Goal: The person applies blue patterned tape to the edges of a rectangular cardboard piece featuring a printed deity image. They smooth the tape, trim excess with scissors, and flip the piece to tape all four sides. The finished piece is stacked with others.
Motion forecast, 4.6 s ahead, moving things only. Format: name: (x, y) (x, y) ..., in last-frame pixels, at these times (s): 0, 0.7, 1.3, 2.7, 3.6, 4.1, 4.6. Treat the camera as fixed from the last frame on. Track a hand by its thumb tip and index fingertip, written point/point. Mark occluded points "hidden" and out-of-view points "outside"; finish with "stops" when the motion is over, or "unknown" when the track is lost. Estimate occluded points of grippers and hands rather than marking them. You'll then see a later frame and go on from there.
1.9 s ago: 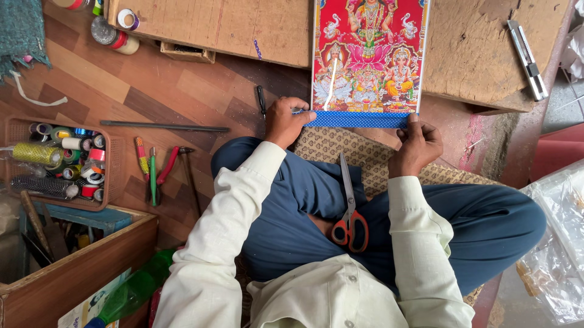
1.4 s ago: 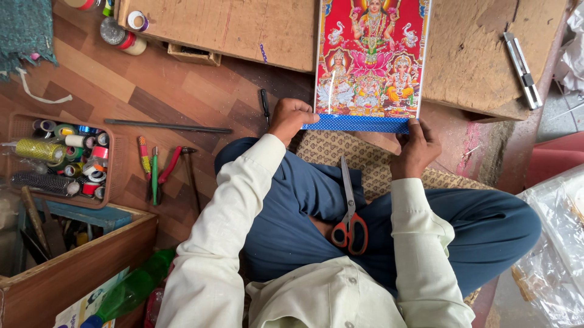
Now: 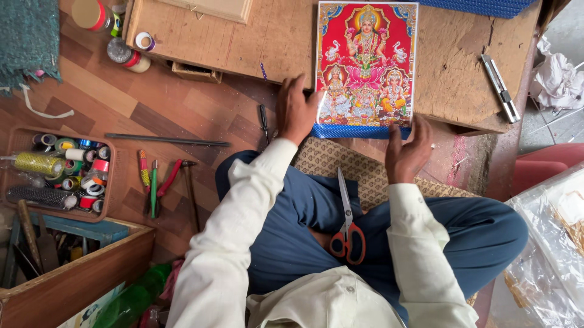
deity picture board: (366, 67) (367, 68) (365, 65) (366, 69) (377, 77) (397, 90) (387, 85)
blue patterned tape roll: hidden hidden hidden hidden (336, 146) (359, 176) (342, 166)
left hand: (322, 94)/(306, 78) (328, 77)/(319, 57) (351, 130)/(342, 80) (317, 126)/(340, 90) (343, 123)/(341, 118) (372, 158)/(377, 150) (355, 150)/(355, 146)
right hand: (393, 125)/(414, 117) (403, 119)/(421, 108) (385, 129)/(405, 110) (413, 133)/(405, 109) (405, 137)/(389, 131) (400, 140)/(398, 132) (385, 138)/(382, 131)

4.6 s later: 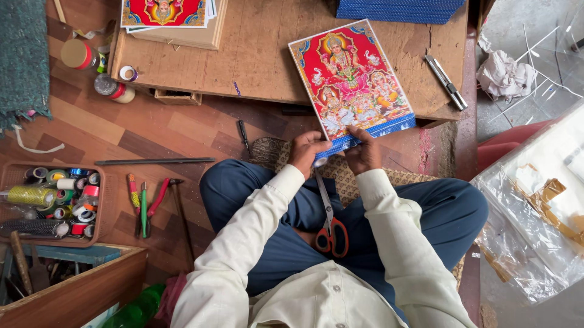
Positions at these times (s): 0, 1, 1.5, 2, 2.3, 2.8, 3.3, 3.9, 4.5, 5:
orange-handled scissors: (329, 220) (329, 207) (342, 211) (338, 184) (338, 184) (338, 185) (338, 185) (337, 184) (332, 220) (333, 221)
left hand: (329, 145)/(329, 141) (320, 147)/(323, 122) (319, 146)/(323, 121) (318, 145)/(322, 121) (316, 146)/(322, 121) (315, 146)/(322, 121) (315, 146)/(322, 121) (313, 145)/(321, 121) (315, 144)/(321, 121) (310, 147)/(319, 123)
right hand: (355, 131)/(352, 126) (328, 235)/(332, 215) (344, 217)/(332, 216) (336, 195)/(332, 190) (336, 198)/(333, 188) (337, 200)/(335, 189) (338, 195)/(334, 188) (334, 198)/(334, 188) (344, 226)/(344, 216) (351, 130)/(350, 127)

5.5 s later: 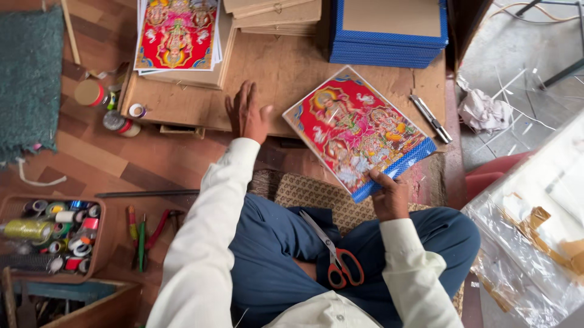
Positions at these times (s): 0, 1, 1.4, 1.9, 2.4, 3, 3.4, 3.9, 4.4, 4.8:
deity picture board: (358, 132) (347, 175) (347, 174) (341, 173) (346, 179) (353, 183) (332, 175) (330, 143) (325, 125) (327, 120)
blue patterned tape roll: (288, 166) (239, 115) stops
left hand: (270, 107)/(255, 81) (318, 140)/(315, 143) (313, 133)/(307, 148) (295, 131)/(291, 149) (341, 159)/(338, 129) (355, 160)/(363, 151) (309, 146)/(304, 139) (281, 86)/(284, 88) (298, 165)/(298, 161) (294, 159)/(290, 153)
right hand: (375, 172)/(378, 165) (406, 170)/(403, 173) (404, 162)/(400, 158) (348, 171)/(349, 149) (371, 167)/(371, 152) (373, 169)/(376, 152) (381, 169)/(385, 161) (367, 178)/(360, 177) (365, 147)/(357, 149) (367, 154)/(364, 160)

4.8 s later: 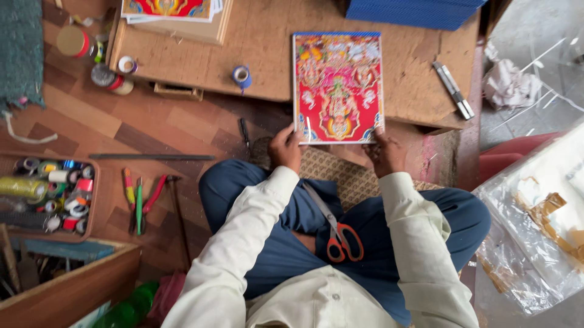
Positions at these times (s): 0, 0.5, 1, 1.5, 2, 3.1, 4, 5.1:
blue patterned tape roll: (242, 77) (242, 77) (242, 77) (242, 77) (243, 77) (330, 160) (284, 142) (287, 143)
left hand: (300, 131)/(296, 124) (298, 128)/(295, 122) (297, 128)/(296, 123) (295, 126)/(293, 122) (261, 95)/(245, 83) (331, 168)/(330, 159) (299, 143)/(282, 146) (298, 136)/(292, 132)
right hand: (380, 129)/(375, 135) (378, 129)/(379, 124) (380, 127)/(384, 119) (379, 125)/(383, 116) (377, 126)/(384, 117) (343, 160)/(340, 156) (382, 135)/(381, 139) (385, 131)/(384, 138)

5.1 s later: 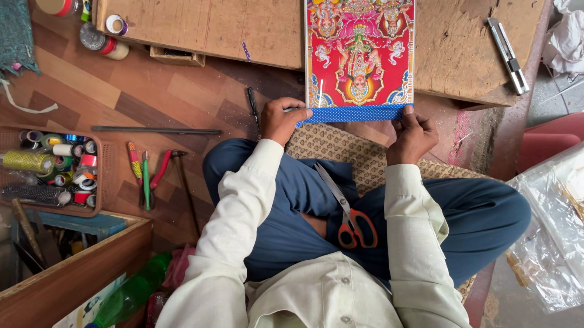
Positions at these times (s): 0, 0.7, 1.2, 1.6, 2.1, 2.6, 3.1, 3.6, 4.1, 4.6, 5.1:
deity picture board: (360, 42) (360, 42) (360, 42) (360, 42) (363, 51) (362, 55) (365, 55) (364, 55) (365, 54) (364, 50) (366, 48)
orange-handled scissors: (348, 210) (348, 210) (348, 210) (348, 210) (342, 206) (340, 222) (326, 173) (326, 172) (335, 189) (336, 210) (339, 212)
blue patterned tape roll: (297, 120) (294, 122) (294, 122) (294, 122) (317, 131) (312, 132) (307, 133) (308, 133) (311, 130) (305, 131) (285, 99)
left hand: (309, 112)/(304, 107) (308, 111)/(305, 107) (306, 107)/(307, 106) (308, 110)/(306, 107) (320, 117)/(320, 114) (315, 117)/(324, 101) (317, 117)/(326, 101) (316, 118)/(325, 99) (313, 116)/(324, 100) (308, 121)/(320, 91) (268, 38)/outside
right hand: (412, 107)/(410, 115) (409, 108)/(416, 103) (321, 133)/(316, 112) (397, 126)/(409, 101) (343, 239)/(346, 212) (343, 226)/(338, 229) (322, 187)/(318, 176) (318, 188)/(319, 173) (322, 214)/(333, 194) (340, 234)/(337, 199) (370, 104)/(379, 93)

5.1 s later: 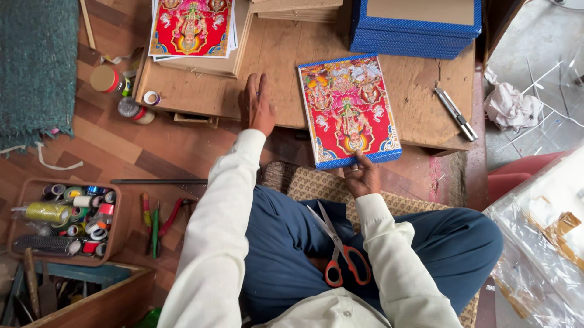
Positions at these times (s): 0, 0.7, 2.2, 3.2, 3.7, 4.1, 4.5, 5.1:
deity picture board: (349, 110) (384, 152) (378, 156) (376, 155) (377, 153) (378, 154) (380, 152) (379, 159)
blue patterned tape roll: (287, 147) (260, 103) stops
silver utility knife: (455, 113) (455, 113) (455, 113) (455, 113) (455, 113) (455, 111) (521, 107) (414, 187)
left hand: (272, 105)/(265, 72) (360, 144)/(348, 130) (344, 135)/(341, 141) (341, 137)/(340, 141) (342, 133)/(341, 138) (342, 130)/(341, 134) (342, 130)/(342, 131) (341, 138)/(341, 142)
right hand: (357, 153)/(363, 144) (415, 150)/(407, 138) (422, 149)/(446, 127) (375, 162)/(364, 149) (429, 155)/(428, 151) (456, 122)/(474, 117) (504, 136)/(505, 130) (426, 212)/(430, 195)

